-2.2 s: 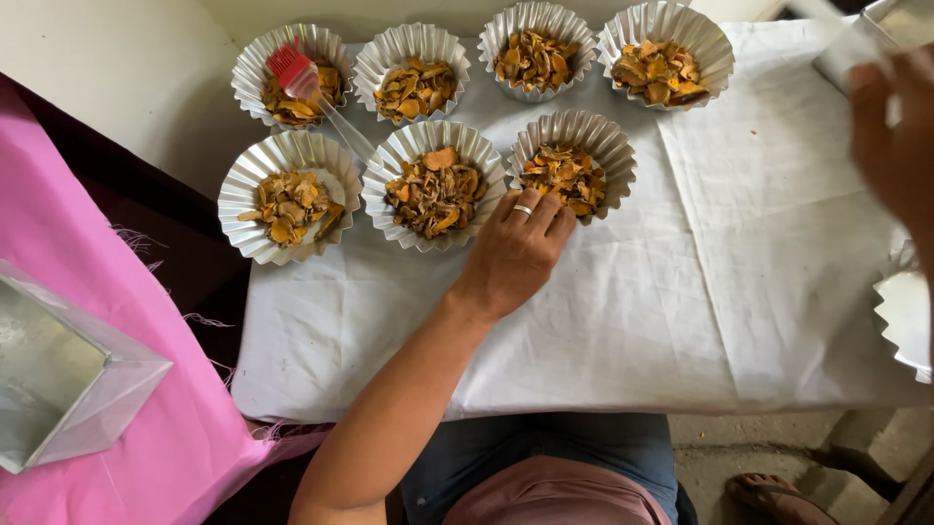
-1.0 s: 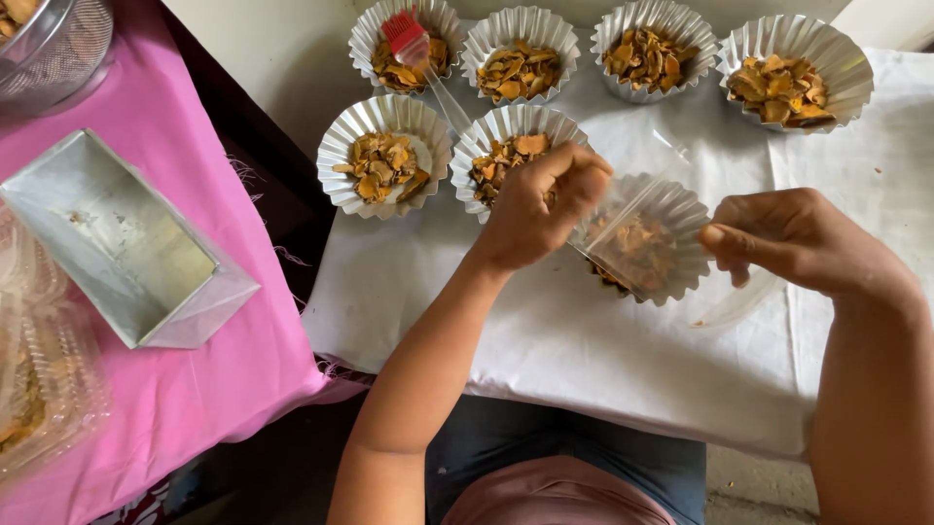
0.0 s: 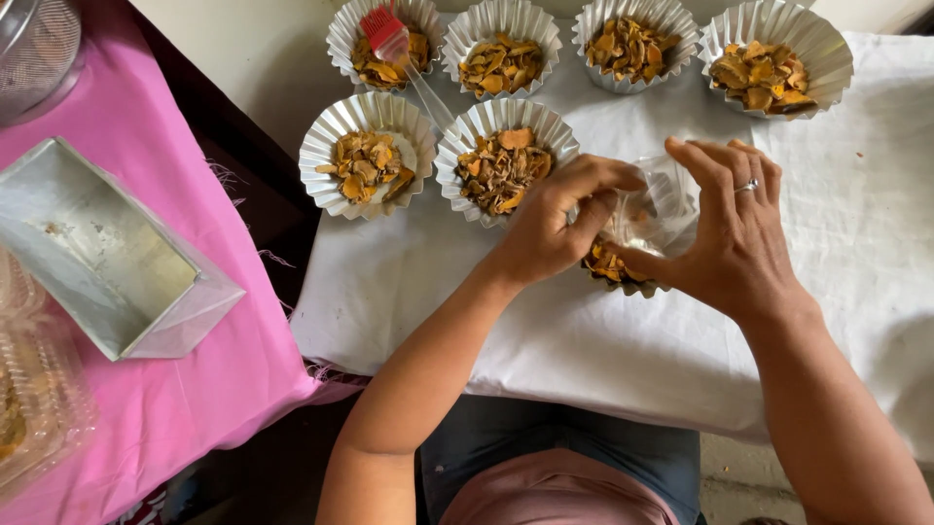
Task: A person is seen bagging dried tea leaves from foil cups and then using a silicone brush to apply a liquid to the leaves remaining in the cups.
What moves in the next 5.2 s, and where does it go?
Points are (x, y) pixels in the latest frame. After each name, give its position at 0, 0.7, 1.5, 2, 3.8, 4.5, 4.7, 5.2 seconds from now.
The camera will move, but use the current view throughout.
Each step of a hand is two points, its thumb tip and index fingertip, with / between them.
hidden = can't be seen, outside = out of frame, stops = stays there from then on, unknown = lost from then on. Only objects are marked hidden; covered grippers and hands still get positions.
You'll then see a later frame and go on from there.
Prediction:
clear plastic zip bag: (651, 207) (679, 196) (735, 158) (666, 213) (621, 109) (648, 128) (693, 166) (688, 212)
left hand: (616, 200)/(636, 188) (616, 204)/(622, 169) (654, 319)/(636, 308) (630, 221)/(612, 178) (562, 156)/(575, 127) (591, 183)/(603, 171) (636, 222)/(644, 191) (632, 245)/(658, 205)
right hand: (615, 247)/(676, 150) (650, 220)/(712, 140) (681, 207)/(744, 102) (634, 244)/(681, 147) outside (885, 223)/outside (669, 307)/(721, 182) (619, 275)/(667, 167)

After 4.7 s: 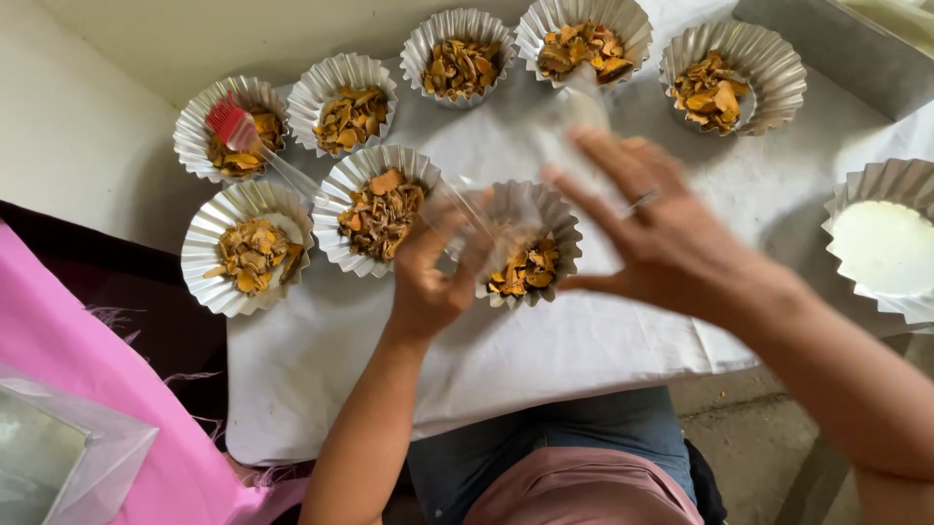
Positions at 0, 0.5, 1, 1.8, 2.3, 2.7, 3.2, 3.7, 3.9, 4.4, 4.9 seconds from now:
clear plastic zip bag: (518, 168) (534, 208) (600, 156) (580, 191) (593, 185) (582, 206) (564, 207) (568, 203) (565, 200) (586, 181) (589, 162)
left hand: (488, 235)/(489, 203) (501, 253)/(506, 211) (504, 251)/(501, 211) (524, 256)/(523, 230) (521, 248)/(518, 221) (535, 226)/(510, 189) (505, 218)/(515, 146) (510, 221)/(536, 205) (518, 221)/(518, 200) (522, 242)/(505, 146) (547, 281)/(550, 228)
right hand: (558, 296)/(548, 173) (505, 282)/(490, 180) (591, 223)/(578, 103) (578, 246)/(557, 144) (553, 263)/(533, 150) (550, 267)/(528, 160) (548, 258)/(530, 152) (557, 262)/(536, 153) (564, 261)/(541, 148) (598, 246)/(565, 125) (601, 236)/(571, 101)

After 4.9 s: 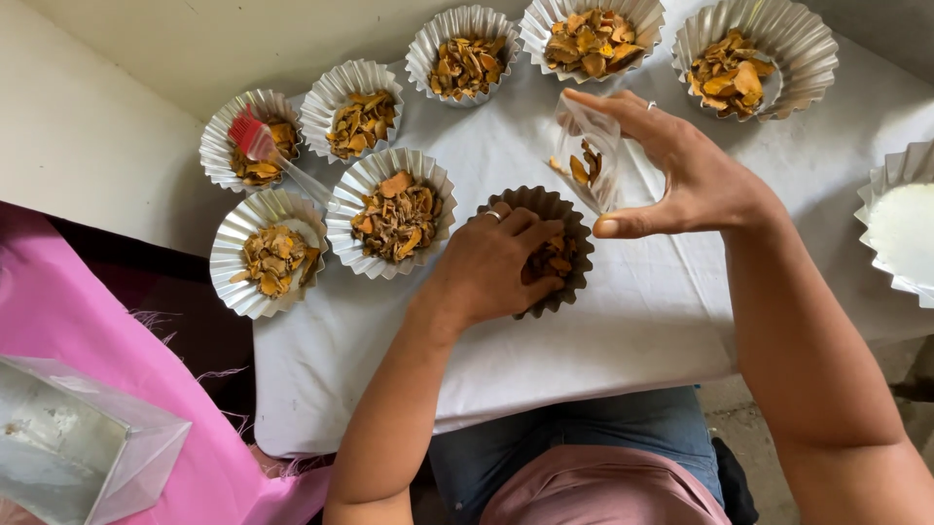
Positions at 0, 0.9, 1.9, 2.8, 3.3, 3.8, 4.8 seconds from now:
clear plastic zip bag: (588, 157) (600, 197) (589, 210) (569, 213) (571, 206) (565, 209) (537, 156)
left hand: (557, 277)/(560, 223) (546, 258)/(538, 237) (528, 233)/(530, 212) (533, 213)/(521, 189) (542, 256)/(560, 193) (573, 268)/(566, 202) (506, 203)/(514, 167)
right hand: (603, 233)/(569, 96) (591, 259)/(561, 149) (575, 271)/(535, 173) (572, 271)/(540, 166) (572, 265)/(541, 157) (558, 269)/(533, 161) (629, 122)/(621, 118)

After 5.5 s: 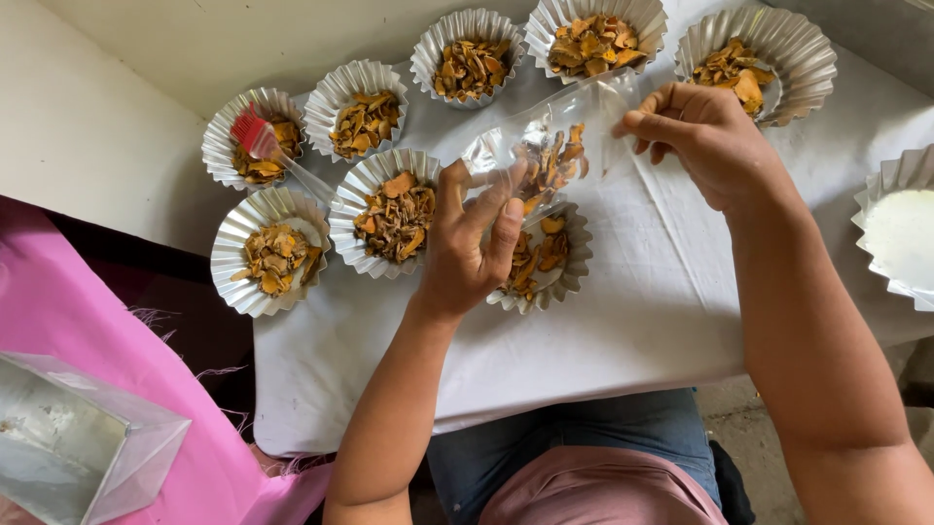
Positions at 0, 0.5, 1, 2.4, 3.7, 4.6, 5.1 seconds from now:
clear plastic zip bag: (549, 149) (547, 163) (555, 165) (605, 166) (595, 186) (590, 186) (584, 187)
left hand: (513, 203)/(518, 162) (508, 210)/(513, 203) (522, 230)/(514, 160) (532, 262)/(534, 227) (553, 222)/(522, 199) (544, 219)/(552, 199) (541, 223)/(541, 207)
right hand: (628, 123)/(635, 129) (626, 131)/(629, 141) (552, 253)/(593, 89) (588, 213)/(593, 121) (570, 242)/(556, 154) (574, 238)/(561, 146) (579, 238)/(568, 143)

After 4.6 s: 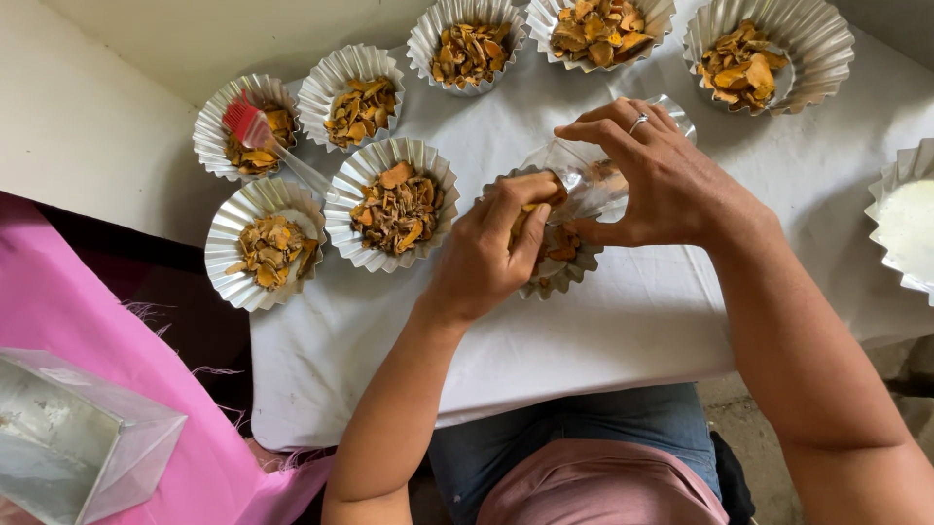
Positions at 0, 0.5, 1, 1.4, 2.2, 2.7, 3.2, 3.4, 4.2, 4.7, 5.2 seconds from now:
clear plastic zip bag: (591, 175) (585, 176) (585, 173) (585, 175) (614, 118) (616, 126) (611, 135) (612, 140) (570, 182) (574, 180) (603, 136)
left hand: (543, 209)/(551, 189) (540, 214)/(540, 197) (577, 251)/(549, 177) (579, 267)/(541, 163) (534, 234)/(545, 209) (510, 269)/(529, 237) (525, 258)/(527, 233) (512, 252)/(533, 231) (535, 196)/(520, 155) (546, 187)/(527, 150) (522, 195)/(527, 164)
right hand: (575, 228)/(562, 133) (579, 229)/(569, 130) (570, 234)/(575, 118) (572, 235)/(574, 96) (591, 184)/(631, 58) (588, 184)/(629, 59) (583, 192)/(618, 68) (585, 197)/(617, 72) (560, 232)/(551, 129) (562, 231)/(550, 129) (579, 195)/(603, 76)

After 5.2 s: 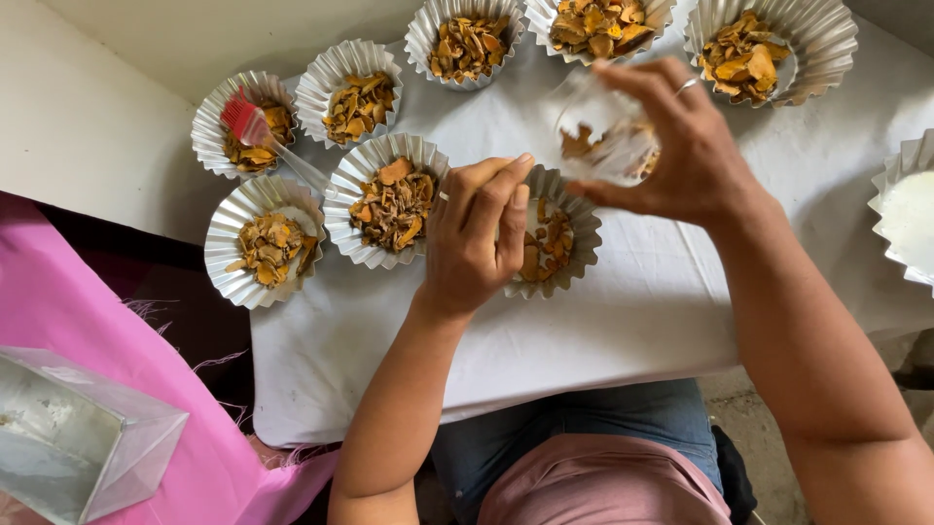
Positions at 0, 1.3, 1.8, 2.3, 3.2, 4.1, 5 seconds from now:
clear plastic zip bag: (603, 131) (604, 123) (602, 149) (578, 170) (608, 124) (651, 68) (645, 68)
left hand: (521, 192)/(526, 160) (525, 257)/(528, 238) (540, 237)/(537, 218) (518, 208)/(511, 189) (515, 196)/(514, 164) (538, 250)/(561, 254) (500, 265)/(524, 237)
right hand: (578, 191)/(602, 70) (574, 176)/(613, 57) (586, 210)/(591, 89) (563, 217)/(550, 122) (579, 184)/(617, 58) (602, 119)/(675, 34) (600, 120)/(680, 54)

